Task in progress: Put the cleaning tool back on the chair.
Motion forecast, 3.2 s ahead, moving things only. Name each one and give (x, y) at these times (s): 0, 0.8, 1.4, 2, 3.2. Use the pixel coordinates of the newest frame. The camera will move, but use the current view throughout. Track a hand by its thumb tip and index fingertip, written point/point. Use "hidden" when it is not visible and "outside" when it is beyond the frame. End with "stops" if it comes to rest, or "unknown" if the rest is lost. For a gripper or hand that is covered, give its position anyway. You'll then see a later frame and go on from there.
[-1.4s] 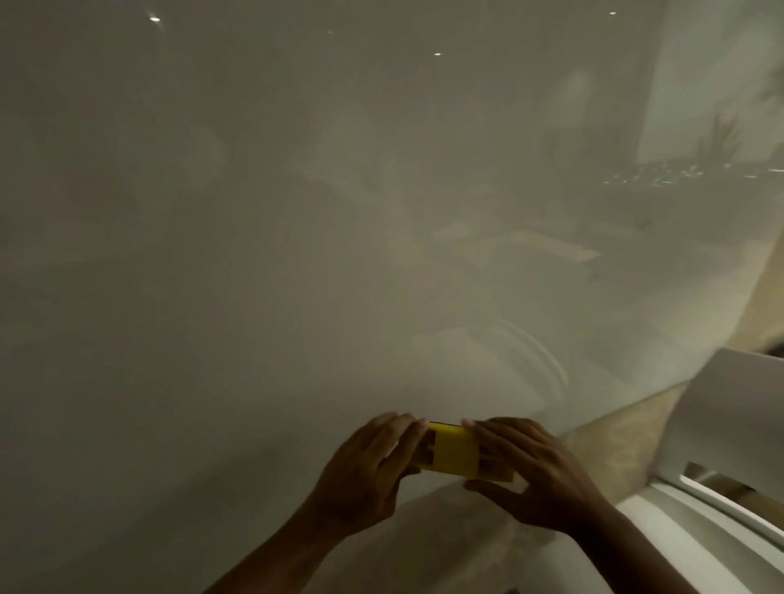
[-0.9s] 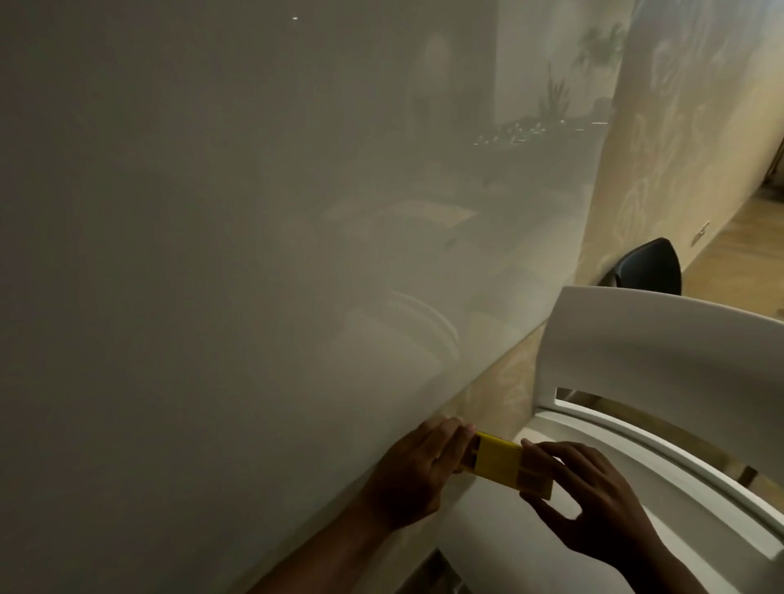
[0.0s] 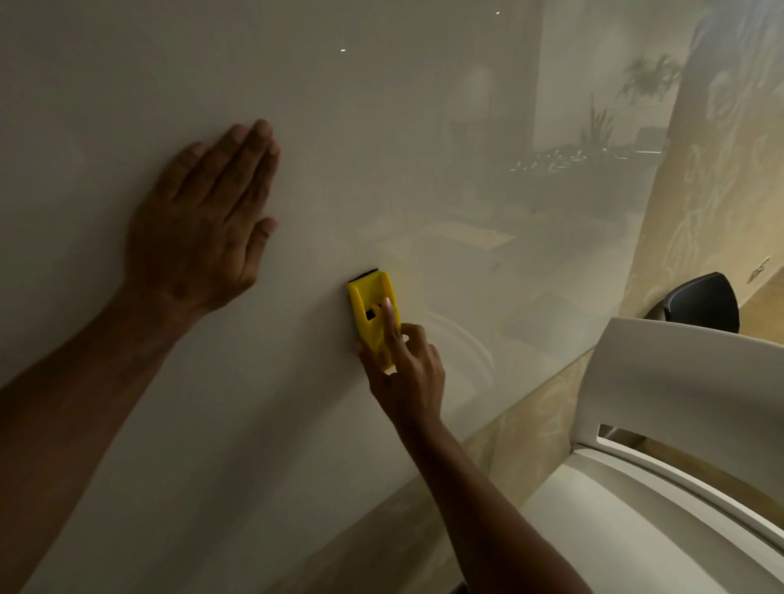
yellow whiteboard eraser: (375, 318) (390, 299) (272, 471) (501, 496) outside
left hand: (259, 204)/(256, 130) (262, 208)/(261, 136) (290, 388)/(305, 338) (473, 512)/(475, 455) outside/(662, 575)
right hand: (365, 342)/(394, 300) (375, 320)/(410, 289) (297, 471)/(281, 436) (502, 528)/(510, 469) outside

